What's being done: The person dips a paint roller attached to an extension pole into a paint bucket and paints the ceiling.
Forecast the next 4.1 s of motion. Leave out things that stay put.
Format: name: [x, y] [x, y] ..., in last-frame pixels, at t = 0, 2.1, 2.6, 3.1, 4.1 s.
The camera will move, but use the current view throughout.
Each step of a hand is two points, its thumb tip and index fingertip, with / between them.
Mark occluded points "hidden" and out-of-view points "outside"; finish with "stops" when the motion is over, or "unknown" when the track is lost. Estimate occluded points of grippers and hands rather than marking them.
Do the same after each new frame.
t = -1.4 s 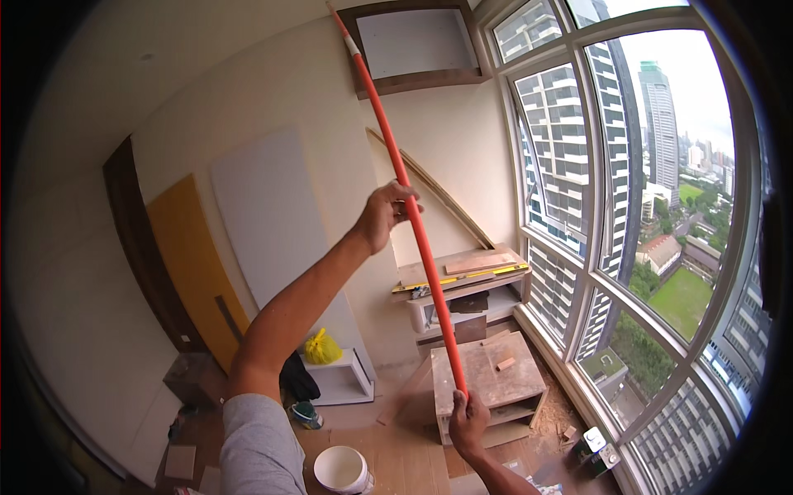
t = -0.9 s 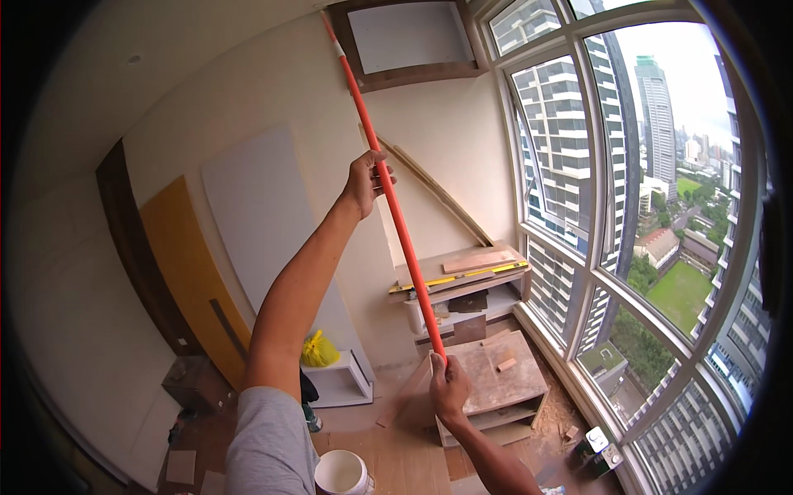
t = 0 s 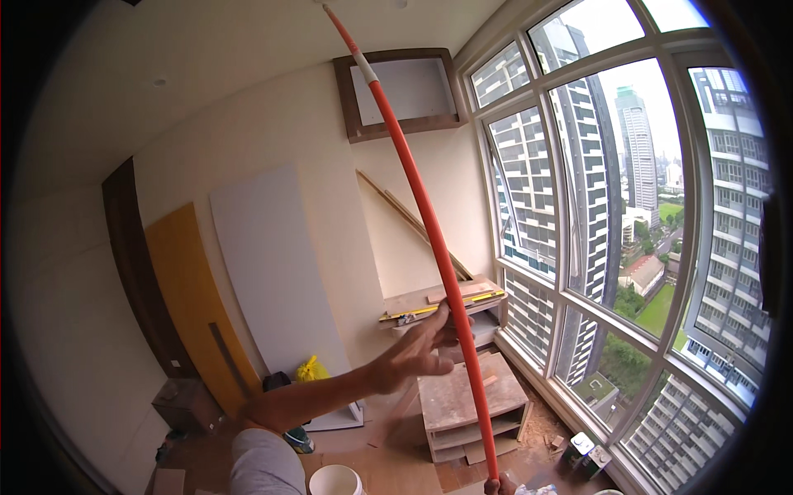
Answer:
paint roller on orange extension pole: [404, 155] outside outside outside [336, 487]
left hand: [449, 362]/[462, 297] outside outside outside [357, 493]/[362, 494]

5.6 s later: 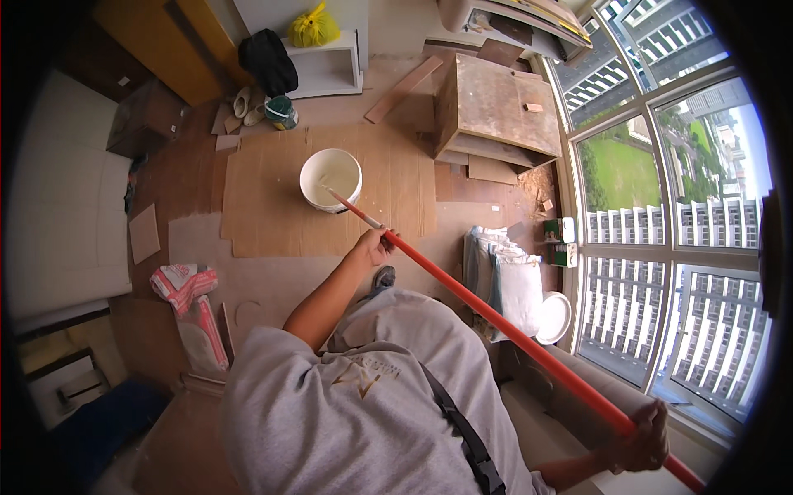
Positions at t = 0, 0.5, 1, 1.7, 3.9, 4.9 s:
paint roller on orange extension pole: [414, 255] [422, 260] [444, 284] [447, 291] [506, 313] hidden
left hand: [384, 223]/[392, 227] [391, 230]/[399, 234] [387, 240]/[392, 243] [397, 246]/[398, 249] [511, 301]/[512, 307] unknown
right hand: [665, 405]/[658, 416] [667, 416]/[656, 429] [663, 436]/[645, 452] [636, 451]/[626, 460] unknown

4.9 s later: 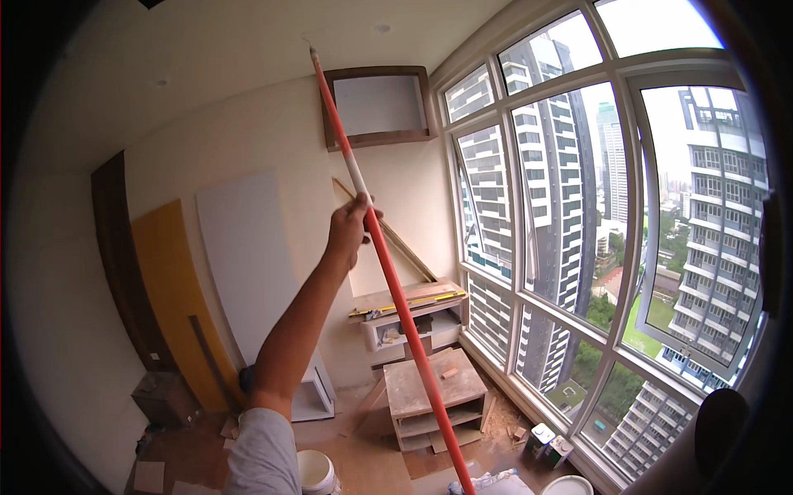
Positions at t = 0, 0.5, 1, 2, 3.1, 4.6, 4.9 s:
paint roller on orange extension pole: [385, 262] [355, 213] [340, 183] [327, 190] [339, 182] stops
left hand: [365, 194]/[375, 204] [346, 176]/[358, 182] [351, 211]/[358, 214] [337, 207]/[341, 205] [364, 282]/[367, 272] [363, 243]/[367, 239] [366, 309]/[374, 283]
right hand: outside [452, 488]/outside [425, 452]/[425, 462] [370, 335]/[370, 349] [415, 448]/[414, 458] [416, 418]/[415, 430] [432, 467]/[433, 477]

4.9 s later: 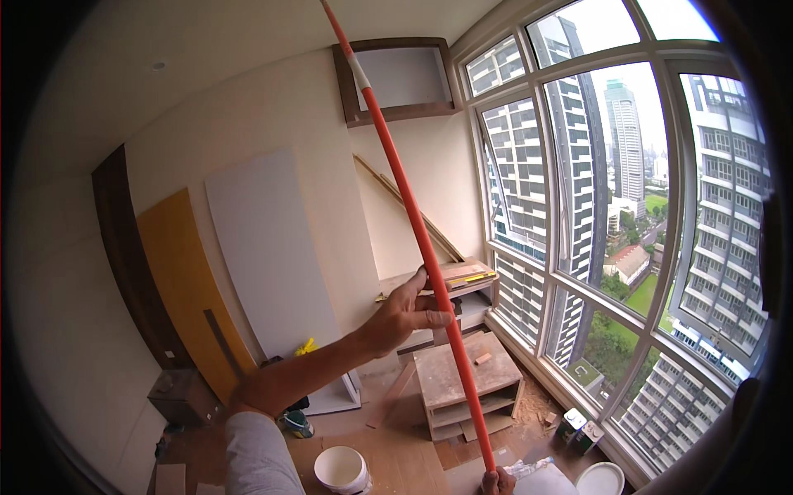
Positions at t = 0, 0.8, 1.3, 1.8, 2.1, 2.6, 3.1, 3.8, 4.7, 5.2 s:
paint roller on orange extension pole: [392, 156] [356, 166] [346, 163] [342, 160] [339, 160] [348, 167] [363, 171] [364, 170] [348, 166] [358, 170]
left hand: [449, 312]/[449, 277] [389, 263]/[397, 245] [360, 185]/[360, 188] [353, 169]/[353, 171] [350, 168]/[351, 172] [367, 245]/[378, 231] [399, 338]/[415, 288] [396, 295]/[409, 273] [368, 204]/[369, 207] [391, 309]/[406, 296]
right hand: [493, 471]/[492, 480] [447, 451]/[447, 461] [405, 362]/[406, 373] [389, 321]/[391, 333] [387, 322]/[389, 332] [421, 411]/[421, 420] [458, 473]/[457, 479] [440, 413]/[440, 424] [400, 322]/[400, 333] [438, 424]/[437, 432]

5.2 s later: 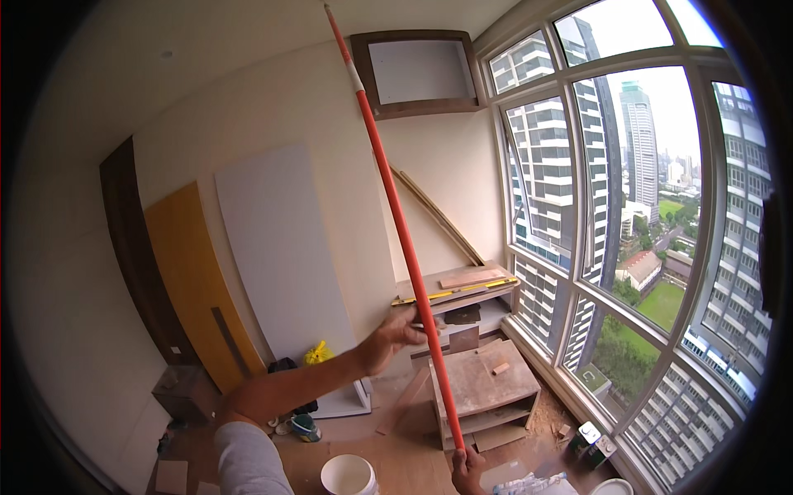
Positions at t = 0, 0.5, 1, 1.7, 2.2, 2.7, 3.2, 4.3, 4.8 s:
paint roller on orange extension pole: [383, 166] [391, 181] [376, 183] [357, 165] [347, 159] [346, 162] [352, 168] [426, 329] [463, 446]
left hand: [421, 333]/[437, 316] [442, 449]/[469, 393] [430, 448]/[457, 397] [378, 284]/[397, 273] [359, 197]/[366, 204] [360, 207]/[366, 213] [388, 334]/[403, 310] [420, 392]/[448, 356] [419, 405]/[447, 411]
right hand: [460, 449]/[458, 456] outside outside [430, 429]/[430, 437] [395, 343]/[396, 354] [397, 348]/[399, 359] [429, 444]/[431, 452] outside unknown

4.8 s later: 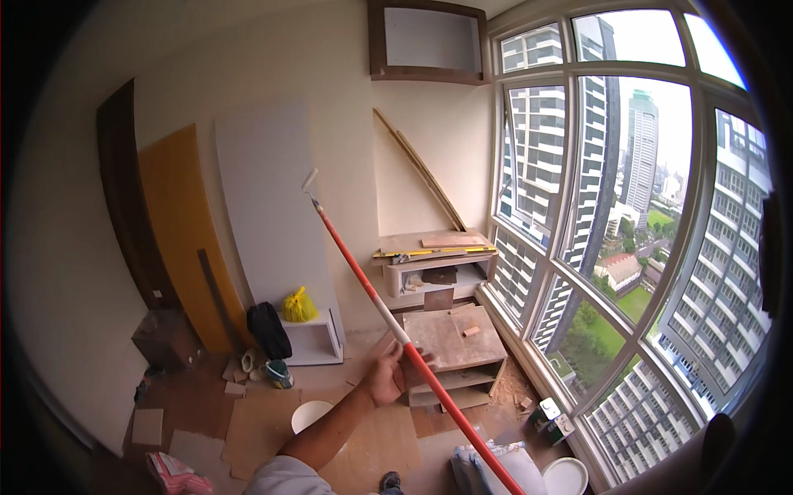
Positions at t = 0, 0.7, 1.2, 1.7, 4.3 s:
paint roller on orange extension pole: [434, 384] outside [422, 479] [381, 446] [385, 446]
left hand: [397, 339]/[421, 347] [445, 458]/[465, 470] [400, 464]/[411, 471] [362, 447]/[369, 448] [365, 450]/[367, 449]

